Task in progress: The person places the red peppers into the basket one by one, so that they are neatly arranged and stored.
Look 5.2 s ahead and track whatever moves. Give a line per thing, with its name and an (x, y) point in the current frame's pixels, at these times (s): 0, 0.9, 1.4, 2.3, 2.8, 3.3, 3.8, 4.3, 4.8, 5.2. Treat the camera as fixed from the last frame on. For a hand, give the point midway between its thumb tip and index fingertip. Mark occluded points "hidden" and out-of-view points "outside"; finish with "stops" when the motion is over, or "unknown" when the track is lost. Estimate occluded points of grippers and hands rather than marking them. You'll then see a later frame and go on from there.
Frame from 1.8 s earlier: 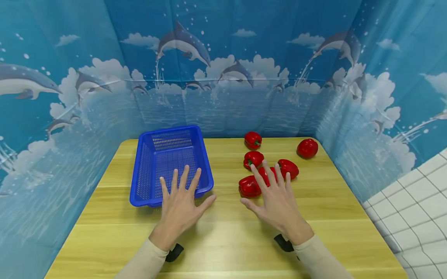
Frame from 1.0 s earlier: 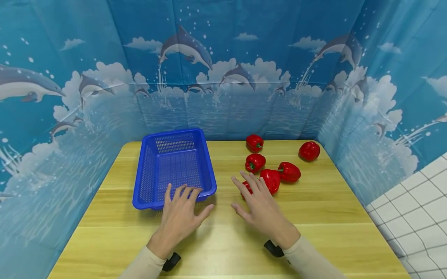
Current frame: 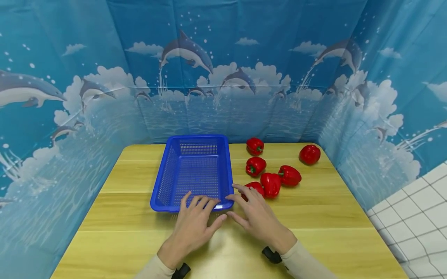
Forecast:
blue plastic basket: (195, 174) (208, 176) stops
red bell pepper: (254, 190) (254, 190) (254, 190) (254, 190) (254, 190) (254, 191) (255, 187) (255, 183) (255, 170) (246, 164)
left hand: (229, 207) (199, 191) (190, 188) (190, 187) (190, 187) (189, 188) (189, 187) (189, 187) (190, 186) (190, 182)
right hand: (233, 206) (248, 210) (253, 202) (259, 193) (259, 193) (259, 192) (260, 188) (263, 182) (263, 171) (252, 162)

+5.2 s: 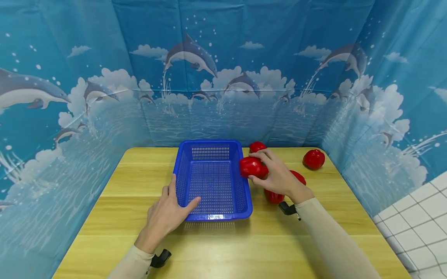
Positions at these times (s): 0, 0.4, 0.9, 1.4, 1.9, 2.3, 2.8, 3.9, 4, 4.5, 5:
red bell pepper: (252, 167) (234, 158) (217, 152) (208, 150) (203, 153) (200, 156) (194, 160) stops
right hand: (256, 166) (240, 156) (222, 150) (211, 149) (207, 151) (205, 155) (204, 159) (215, 155) (216, 155) (225, 159) (237, 163)

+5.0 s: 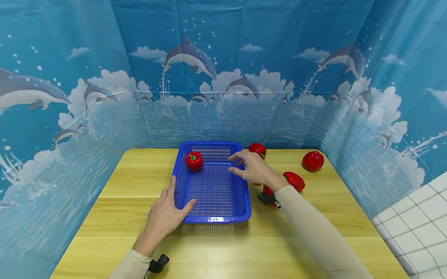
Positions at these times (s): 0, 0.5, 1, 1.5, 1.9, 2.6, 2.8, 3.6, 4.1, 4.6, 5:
red bell pepper: (271, 193) (271, 193) (271, 193) (271, 193) (271, 193) (271, 193) (271, 193) (270, 189) (269, 187) (271, 185) (271, 182)
right hand: (236, 165) (241, 166) (245, 168) (255, 172) (264, 176) (272, 182) (272, 185) (272, 187) (272, 184) (274, 182) (276, 178)

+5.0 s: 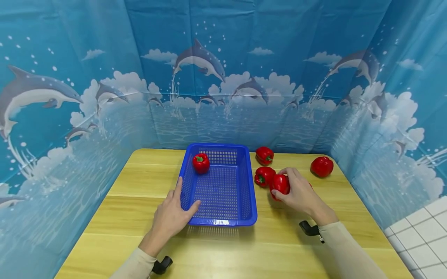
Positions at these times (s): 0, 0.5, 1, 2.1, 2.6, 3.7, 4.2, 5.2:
red bell pepper: (280, 186) (277, 181) (271, 179) (262, 172) (254, 166) (229, 159) (221, 160) (217, 163)
right hand: (283, 183) (282, 179) (277, 173) (265, 168) (257, 163) (234, 157) (226, 159) (224, 163)

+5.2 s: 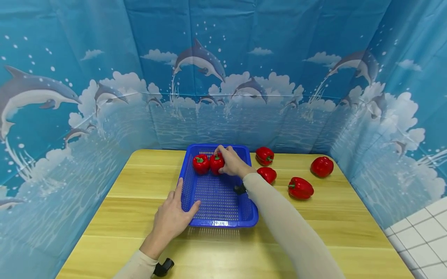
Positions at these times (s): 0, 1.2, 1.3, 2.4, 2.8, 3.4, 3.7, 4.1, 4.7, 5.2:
right hand: (224, 163) (226, 161) (226, 161) (231, 158) (236, 161) (251, 163) (261, 164) (267, 169) (268, 175) (266, 177)

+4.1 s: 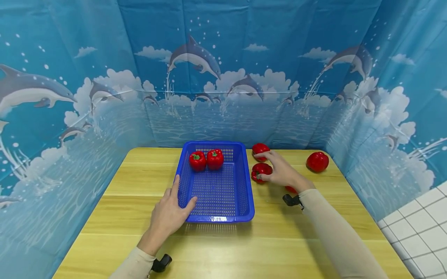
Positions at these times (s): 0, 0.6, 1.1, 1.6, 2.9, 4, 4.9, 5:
red bell pepper: (261, 173) (261, 173) (260, 173) (261, 174) (263, 171) (251, 155) (228, 158) (226, 158)
right hand: (263, 166) (264, 171) (263, 174) (264, 173) (265, 169) (253, 156) (234, 160) (231, 161)

